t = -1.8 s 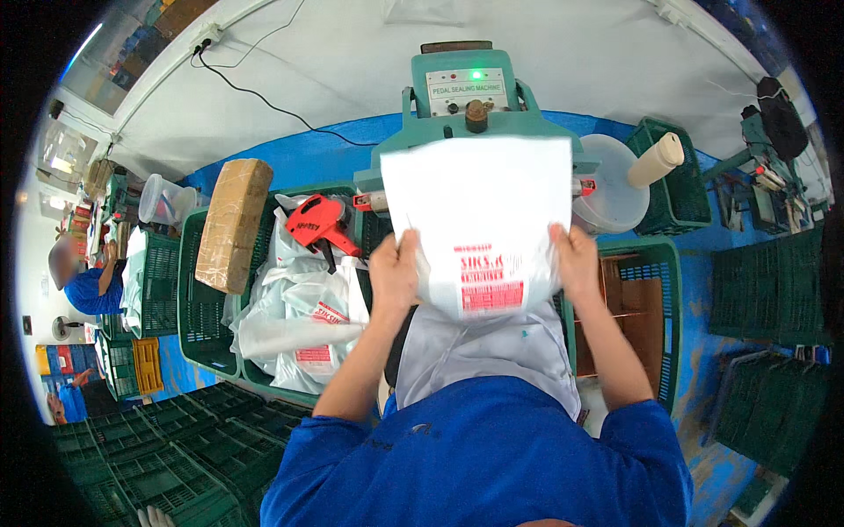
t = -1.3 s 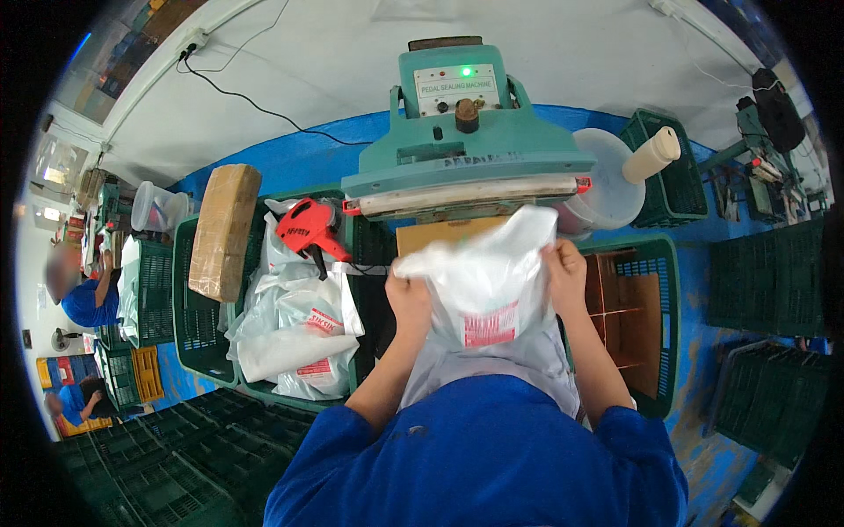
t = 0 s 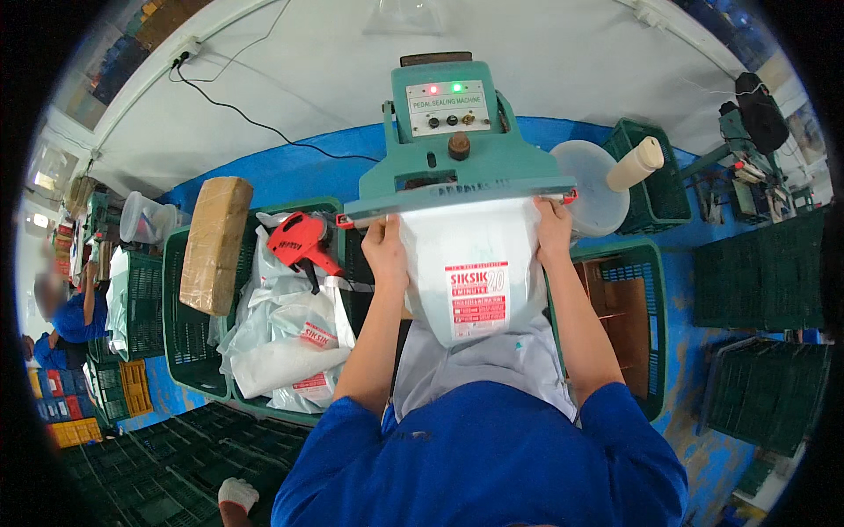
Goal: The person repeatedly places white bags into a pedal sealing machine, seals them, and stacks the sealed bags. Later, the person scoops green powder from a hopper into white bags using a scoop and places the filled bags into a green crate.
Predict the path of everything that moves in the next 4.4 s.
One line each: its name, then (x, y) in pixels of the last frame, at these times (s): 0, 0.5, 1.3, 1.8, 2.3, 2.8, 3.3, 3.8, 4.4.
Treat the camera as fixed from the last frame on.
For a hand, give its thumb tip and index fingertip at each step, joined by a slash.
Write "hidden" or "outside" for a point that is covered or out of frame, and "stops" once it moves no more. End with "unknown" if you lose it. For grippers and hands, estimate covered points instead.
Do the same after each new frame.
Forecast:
white plastic bag with red print: (472, 270) (476, 283) (458, 227) (457, 219) (460, 228) (465, 239) (470, 277) (462, 275) (464, 255)
red label gun: (302, 241) (302, 241) (280, 251) (451, 309) (268, 275) (298, 239) stops
left hand: (392, 215)/(399, 222) (406, 300)/(402, 292) (297, 283)/(289, 272) (420, 336)/(408, 305) (319, 304)/(311, 295) (309, 268)/(309, 272) (412, 279)/(409, 269) (404, 265)/(403, 261) (421, 261)/(417, 261)
right hand: (537, 199)/(531, 197) (553, 274)/(550, 268) (482, 213)/(473, 192) (494, 193)/(478, 183) (499, 193)/(484, 183) (499, 215)/(490, 198) (543, 253)/(550, 243) (531, 251)/(520, 257) (527, 238)/(519, 242)

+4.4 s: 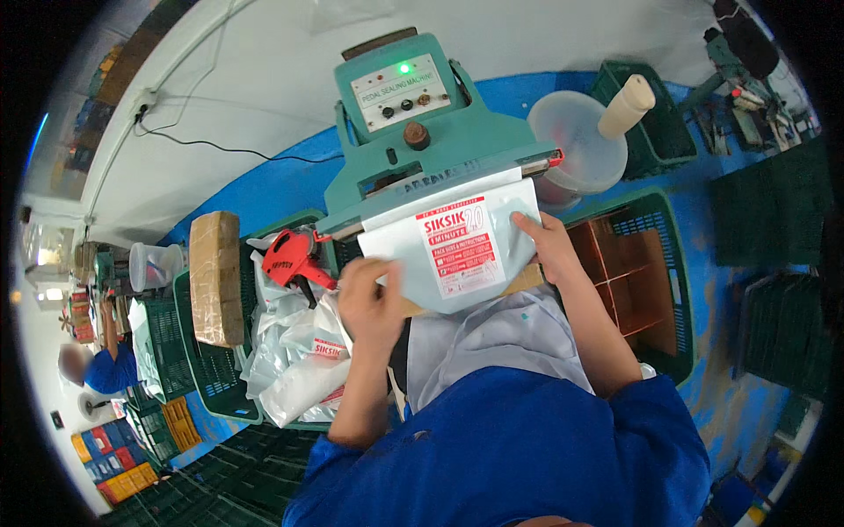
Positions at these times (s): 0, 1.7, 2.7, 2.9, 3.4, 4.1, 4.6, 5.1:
white plastic bag with red print: (451, 244) (321, 301) (264, 329) stops
white plastic bag with red print: hidden hidden (620, 387) (627, 389) (702, 469) (442, 266) (427, 206) (429, 179)
left hand: (400, 264)/(396, 265) (221, 328)/(221, 328) (601, 371)/(603, 370) (608, 369)/(610, 369) outside (293, 292)/(263, 301) (282, 243)/(224, 215) (350, 224)/(355, 218)
right hand: (517, 212)/(511, 216) (384, 308)/(367, 280) (621, 417)/(625, 408) (638, 422)/(636, 421) (779, 426)/(788, 430) (614, 153)/(644, 130) (560, 144)/(543, 139) (543, 167)/(533, 169)

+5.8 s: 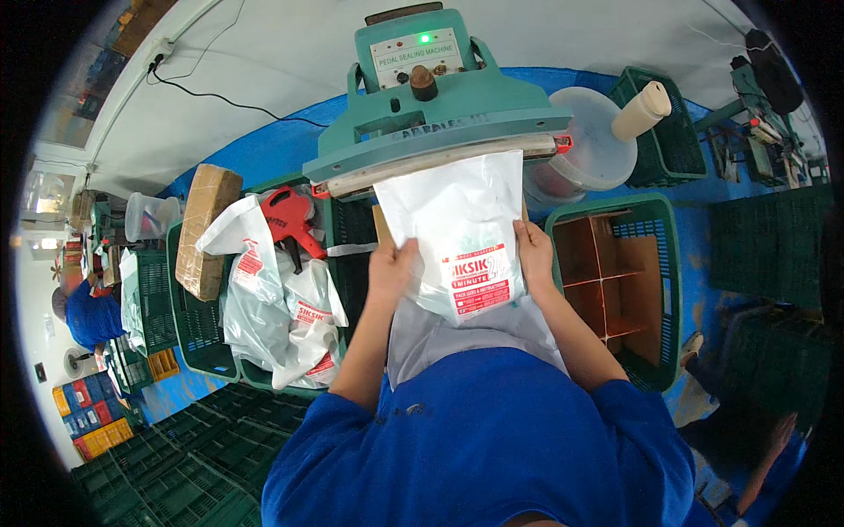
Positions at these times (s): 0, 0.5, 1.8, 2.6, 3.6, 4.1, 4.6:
white plastic bag with red print: (458, 237) (453, 248) (468, 253) (460, 195) (446, 191) (456, 225) (464, 269)
red label gun: (289, 217) (289, 217) (289, 217) (292, 215) (314, 258) (295, 220) (296, 218)
left hand: (408, 237)/(411, 241) (381, 229)/(385, 244) (386, 241)/(395, 243) (322, 244)/(298, 245) (343, 303)/(338, 289) (303, 245)/(295, 247) (395, 234)/(388, 222)
right hand: (516, 225)/(514, 234) (501, 207)/(504, 221) (534, 219)/(527, 225) (456, 168)/(445, 145) (467, 142)/(457, 137) (472, 157)/(463, 148) (568, 170)/(564, 162)

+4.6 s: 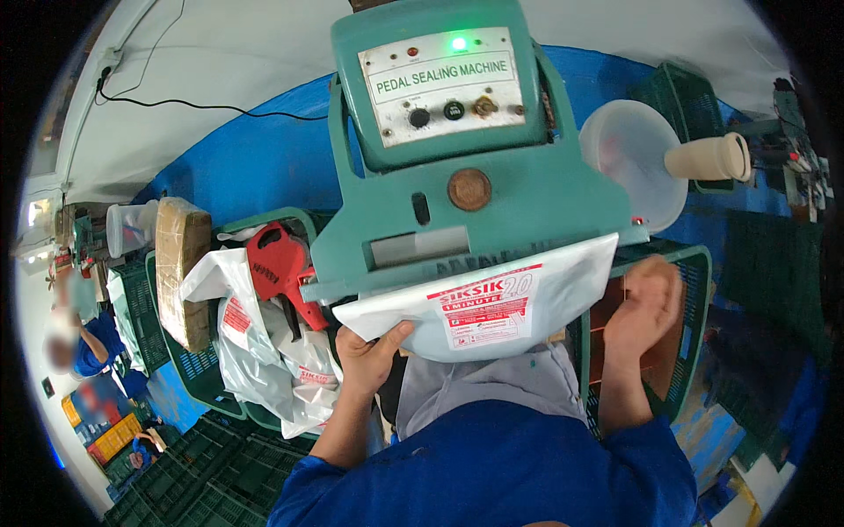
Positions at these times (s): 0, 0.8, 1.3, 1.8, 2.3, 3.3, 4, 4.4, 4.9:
white plastic bag with red print: (477, 303) (462, 299) (458, 289) (455, 293) (468, 270) (385, 347) (246, 406) stops
red label gun: (280, 266) (280, 266) (280, 266) (280, 266) (280, 266) (280, 266) (287, 248) (236, 286) (643, 344)
stack of green crates with cardboard dividers: (653, 329) (653, 329) (653, 329) (653, 329) (653, 329) (653, 329) (633, 352) (635, 354) (666, 365)
left hand: (408, 326)/(398, 308) (395, 319)/(391, 301) (373, 319)/(369, 309) (614, 307)/(606, 277) (369, 265)/(348, 238) (299, 414)/(306, 409) (319, 270)/(289, 270) (261, 332)/(256, 314) (598, 403)/(595, 366)
right hand: (638, 285)/(634, 265) (566, 300)/(543, 298) (566, 289)/(542, 291) (572, 261)/(552, 257) (564, 264)/(546, 261) (537, 381)/(505, 339) (575, 322)/(591, 314) (572, 330)/(586, 327) (618, 378)/(632, 375)

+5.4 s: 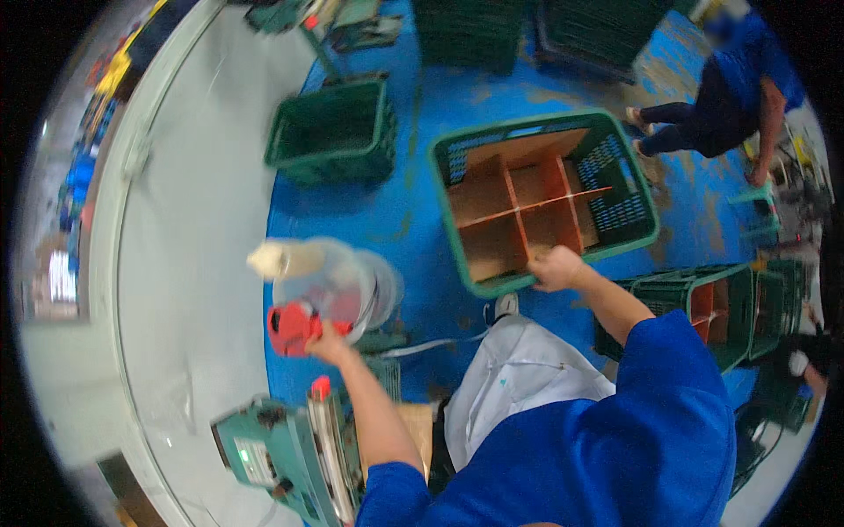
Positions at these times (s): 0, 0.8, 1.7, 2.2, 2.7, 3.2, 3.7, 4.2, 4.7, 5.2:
red label gun: (295, 328) hidden hidden hidden (470, 200) (470, 200) (470, 200) (470, 200) (445, 221) (403, 225)
stack of green crates with cardboard dividers: (543, 202) (535, 199) (597, 134) (619, 111) (613, 108) (621, 139) (632, 142) (652, 134) stops
stack of green crates with cardboard dividers: (692, 314) (716, 324) (665, 343) (686, 272) (670, 292) (698, 259) (722, 212) (703, 205) stops
left hand: (327, 319)/(317, 335) (451, 224)/(446, 222) (547, 142)/(546, 144) (599, 121)/(588, 115) (612, 113)/(603, 106) (624, 127)/(610, 118) (630, 142)/(617, 133) (551, 194)/(540, 198) (459, 204)/(447, 198) (421, 226)/(394, 237)
right hand: (537, 288)/(539, 270) (666, 343)/(647, 360) (645, 432)/(654, 438) (665, 357)/(673, 369) (663, 362)/(668, 371) (684, 332)/(683, 333) (719, 264)/(716, 267) (673, 254)/(669, 266) (650, 280)/(655, 290) (596, 226)/(604, 230)

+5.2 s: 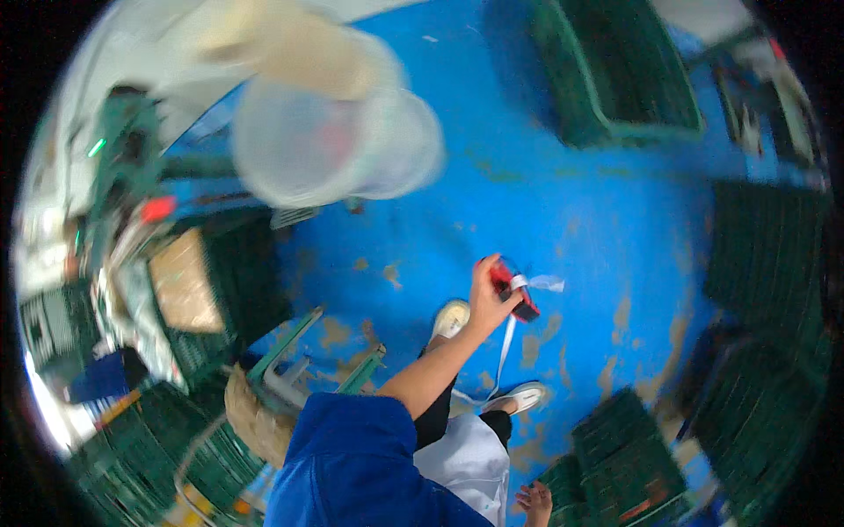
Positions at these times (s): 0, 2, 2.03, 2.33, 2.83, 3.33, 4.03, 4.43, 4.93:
stack of green crates with cardboard dividers: (630, 458) (630, 458) (630, 458) (649, 462) (650, 487) outside outside hidden hidden
stack of green crates with cardboard dividers: (567, 490) (567, 490) (567, 490) outside outside outside outside hidden hidden
left hand: (516, 291)/(493, 258) (663, 488)/(658, 470) (662, 491)/(657, 473) (661, 475)/(663, 466) (653, 489)/(656, 480) outside/(651, 521) outside outside outside
right hand: (529, 482)/(526, 482) outside outside outside outside outside outside outside outside

